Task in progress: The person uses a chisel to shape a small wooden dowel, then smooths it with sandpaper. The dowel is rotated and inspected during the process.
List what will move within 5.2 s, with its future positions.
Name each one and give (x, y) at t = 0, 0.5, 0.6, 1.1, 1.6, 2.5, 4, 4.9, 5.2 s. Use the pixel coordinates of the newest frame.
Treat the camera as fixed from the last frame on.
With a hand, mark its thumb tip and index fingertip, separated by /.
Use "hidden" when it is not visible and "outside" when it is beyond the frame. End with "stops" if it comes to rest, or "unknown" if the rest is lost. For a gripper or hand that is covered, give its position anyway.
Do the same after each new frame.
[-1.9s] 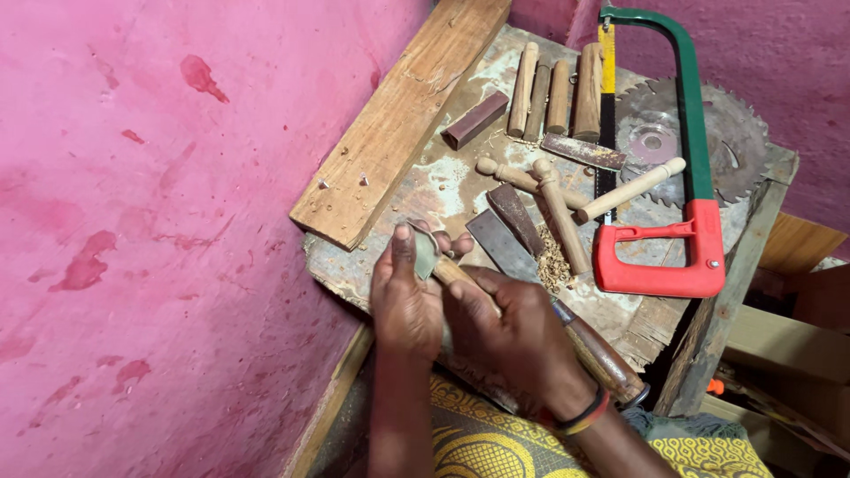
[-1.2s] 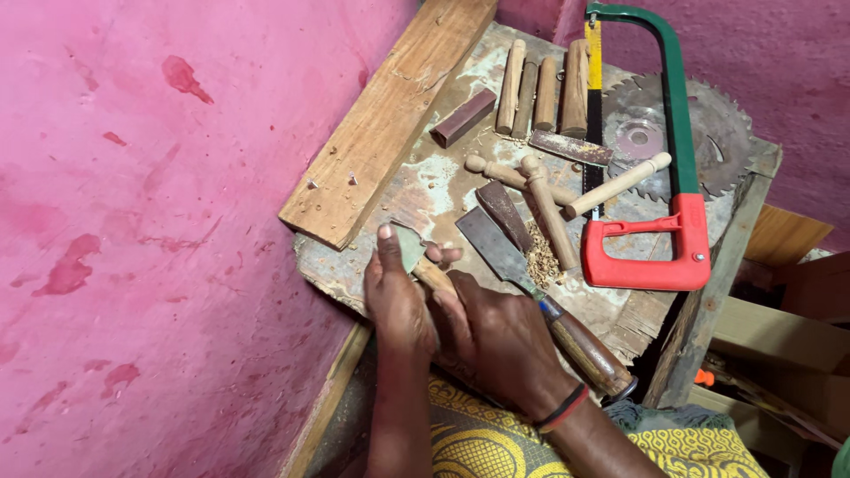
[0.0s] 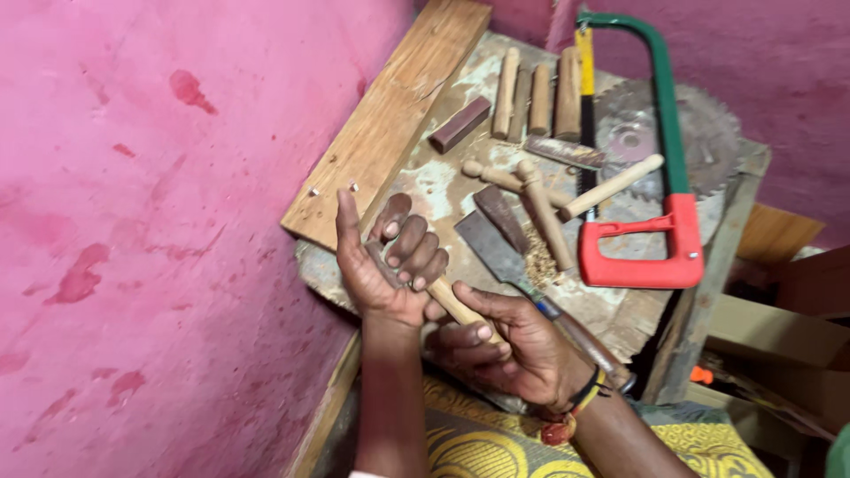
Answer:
pale tapered wooden dowel: (456, 307) (489, 240) (492, 235) (507, 276) (516, 271) (519, 252) (517, 288) (524, 256) (514, 281)
green-backed sandpaper piece: (385, 262) (468, 221) (474, 218) (458, 225) (474, 224) (502, 229) (461, 224) (500, 228) (459, 220)
left hand: (342, 193)/(381, 236) (423, 137)/(442, 177) (421, 140)/(444, 176) (458, 119)/(443, 193) (468, 115)/(458, 189) (445, 134)/(471, 182) (473, 112)/(451, 195) (468, 127)/(484, 176) (470, 115)/(458, 192)
right hand: (467, 282)/(447, 313) (485, 253)/(494, 234) (503, 267)/(509, 232) (509, 332)/(511, 309) (504, 330)/(506, 311) (508, 287)/(500, 283) (517, 340)/(515, 324) (532, 302)/(527, 294) (510, 334)/(511, 313)

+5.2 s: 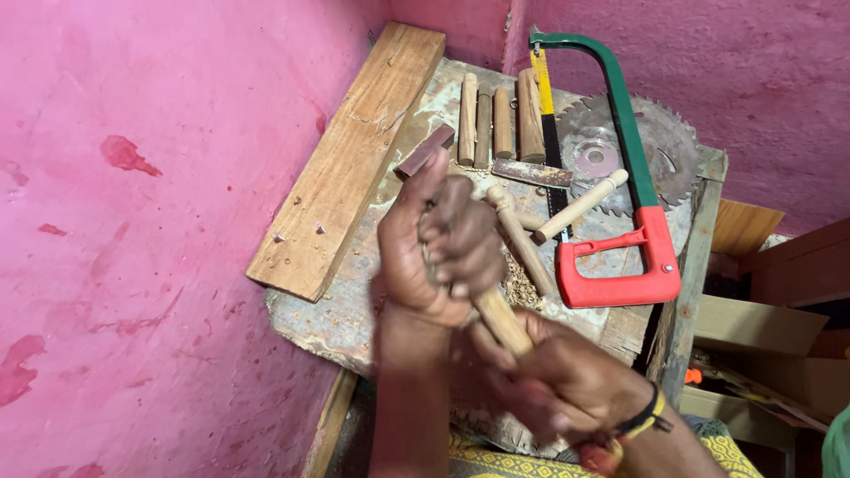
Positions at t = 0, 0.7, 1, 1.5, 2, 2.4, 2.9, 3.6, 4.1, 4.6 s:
pale tapered wooden dowel: (497, 315) (494, 289) (491, 309) (502, 275) (522, 254) (530, 249) (539, 255) (520, 238) (517, 260) (531, 242)
green-backed sandpaper piece: (432, 266) (430, 264) (430, 263) (453, 230) (486, 215) (510, 204) (506, 198) (491, 194) (529, 199) (503, 184)
left hand: (432, 157)/(427, 236) (417, 167)/(438, 216) (443, 156)/(422, 226) (414, 171)/(449, 203) (456, 186)/(519, 167) (483, 214)/(498, 188) (490, 204)/(512, 183) (497, 185)/(505, 187) (476, 192)/(509, 188) (459, 190)/(492, 158)
right hand: (498, 371)/(497, 349) (517, 330)/(515, 320) (499, 386)/(496, 363) (501, 326)/(485, 279) (541, 248)/(518, 260) (543, 247)/(518, 257) (545, 252)/(522, 264) (539, 251)/(508, 246) (557, 254)/(496, 262) (562, 243)/(525, 248)

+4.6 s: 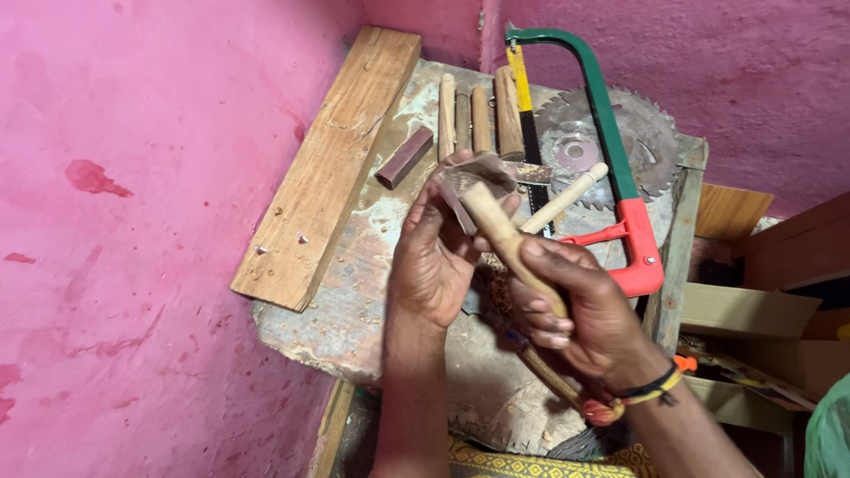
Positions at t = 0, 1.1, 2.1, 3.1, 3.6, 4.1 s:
green-backed sandpaper piece: (475, 186) (482, 199) (479, 204) (500, 208) (495, 208) (487, 206)
left hand: (431, 194)/(464, 160) (459, 186)/(477, 181) (476, 178)/(483, 182) (497, 191)/(511, 188) (492, 185)/(505, 187) (485, 187)/(487, 192)
right hand: (536, 242)/(501, 248) (504, 250)/(503, 220) (507, 251)/(486, 248) (527, 238)/(501, 256) (518, 238)/(506, 258) (512, 240)/(503, 259)

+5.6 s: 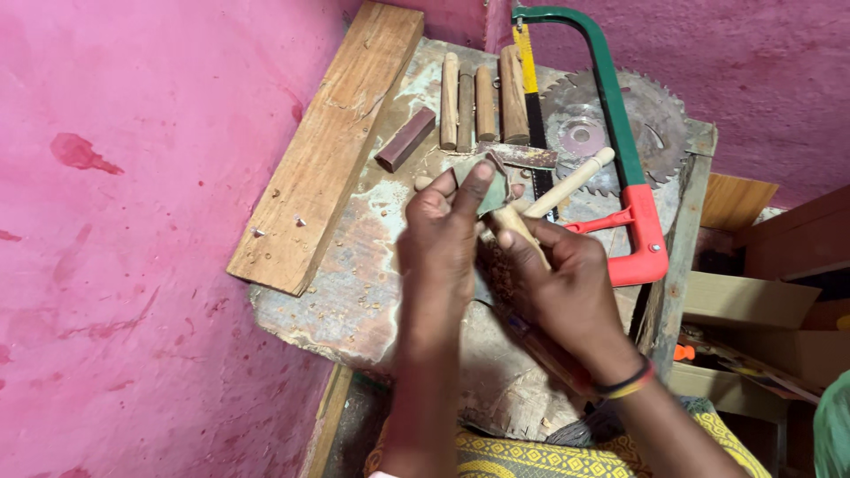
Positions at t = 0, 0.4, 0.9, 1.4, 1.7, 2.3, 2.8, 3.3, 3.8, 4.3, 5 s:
pale tapered wooden dowel: (515, 228) (527, 229) (532, 231) (529, 231) (531, 243) (513, 238) (513, 236) (512, 237) (512, 233) (526, 238) (525, 234)
green-backed sandpaper piece: (483, 185) (501, 192) (503, 190) (496, 190) (495, 191) (483, 188) (475, 186) (476, 184) (476, 182) (501, 189) (499, 197)
left hand: (485, 168)/(493, 171) (504, 173)/(511, 180) (507, 175)/(511, 180) (502, 172)/(507, 174) (472, 179)/(499, 186) (479, 165)/(496, 158) (463, 167)/(485, 160) (466, 164)/(488, 160) (456, 165)/(488, 158) (482, 171)/(509, 163) (507, 183)/(514, 195)
right hand: (517, 229)/(502, 241) (517, 226)/(506, 249) (522, 224)/(513, 251) (518, 224)/(498, 246) (542, 222)/(505, 250) (521, 230)/(489, 255) (514, 230)/(481, 253) (514, 231)/(479, 251) (522, 231)/(485, 249) (536, 223)/(499, 241) (514, 233)/(499, 245)

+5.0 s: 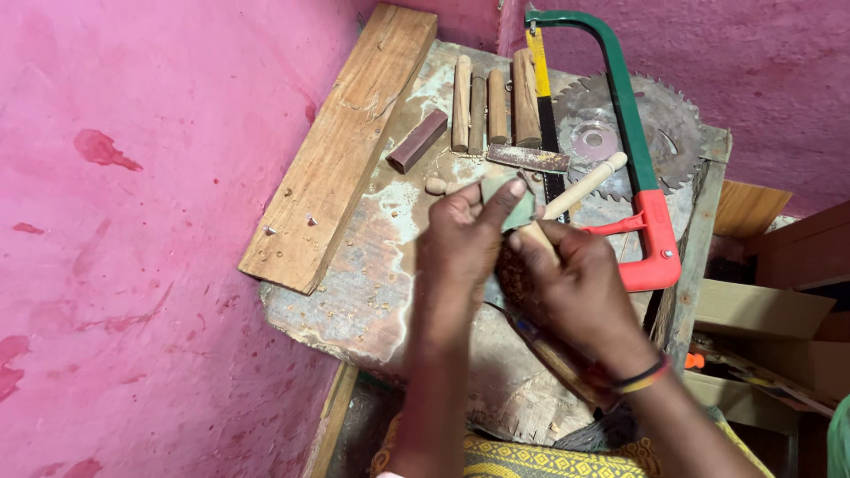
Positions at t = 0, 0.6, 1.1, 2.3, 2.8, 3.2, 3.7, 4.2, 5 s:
pale tapered wooden dowel: (537, 238) (532, 239) (531, 240) (522, 241) (521, 239) (515, 233) (521, 237) (545, 239) (527, 225)
green-backed sandpaper piece: (511, 200) (508, 199) (500, 197) (497, 197) (485, 194) (484, 189) (479, 188) (516, 197) (501, 194)
left hand: (520, 187)/(526, 198) (514, 184)/(511, 190) (506, 183)/(507, 184) (492, 180)/(486, 189) (476, 173)/(487, 192) (475, 172)/(499, 175) (452, 180)/(490, 171) (502, 186)/(525, 185) (504, 176)/(520, 182)
right hand: (526, 237)/(510, 249) (518, 237)/(511, 260) (514, 237)/(499, 253) (529, 232)/(518, 244) (516, 235)/(508, 247) (525, 239)/(504, 269) (547, 246)/(524, 274) (559, 222)/(513, 252) (527, 236)/(501, 253)

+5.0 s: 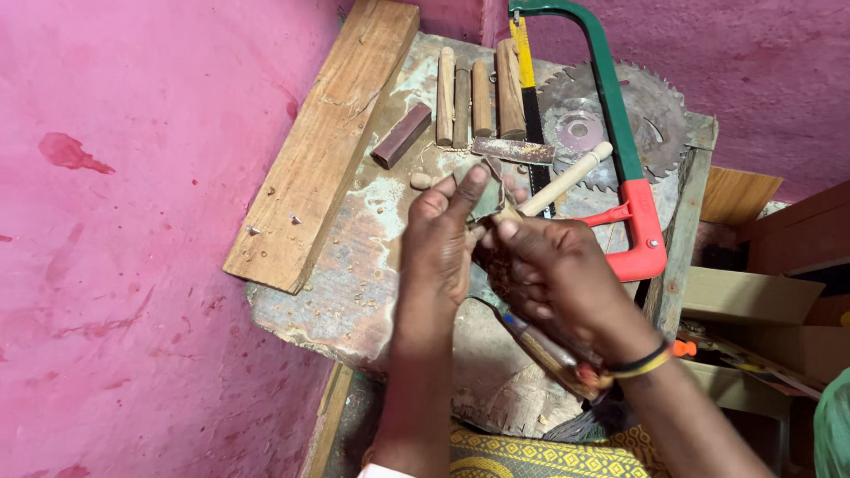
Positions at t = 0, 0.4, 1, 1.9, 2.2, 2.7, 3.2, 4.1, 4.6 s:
pale tapered wooden dowel: (509, 218) (507, 223) (523, 230) (504, 227) (494, 230) (500, 230) (501, 226) (510, 227) (503, 234)
green-backed sandpaper piece: (482, 187) (471, 171) (494, 186) (474, 183) (454, 178) (461, 174) (459, 170) (481, 188) (469, 183)
left hand: (483, 169)/(501, 175) (440, 171)/(476, 157) (477, 181)/(507, 166) (474, 162)/(484, 169) (438, 167)/(474, 161) (438, 169)/(474, 158) (435, 165)/(480, 163) (487, 165)/(503, 183) (466, 163)/(493, 170)
right hand: (509, 229)/(484, 247) (534, 220)/(496, 239) (544, 217)/(498, 241) (498, 235)/(487, 248) (514, 232)/(468, 252) (523, 228)/(478, 244) (521, 228)/(471, 252) (512, 222)/(491, 237) (508, 228)/(474, 253)

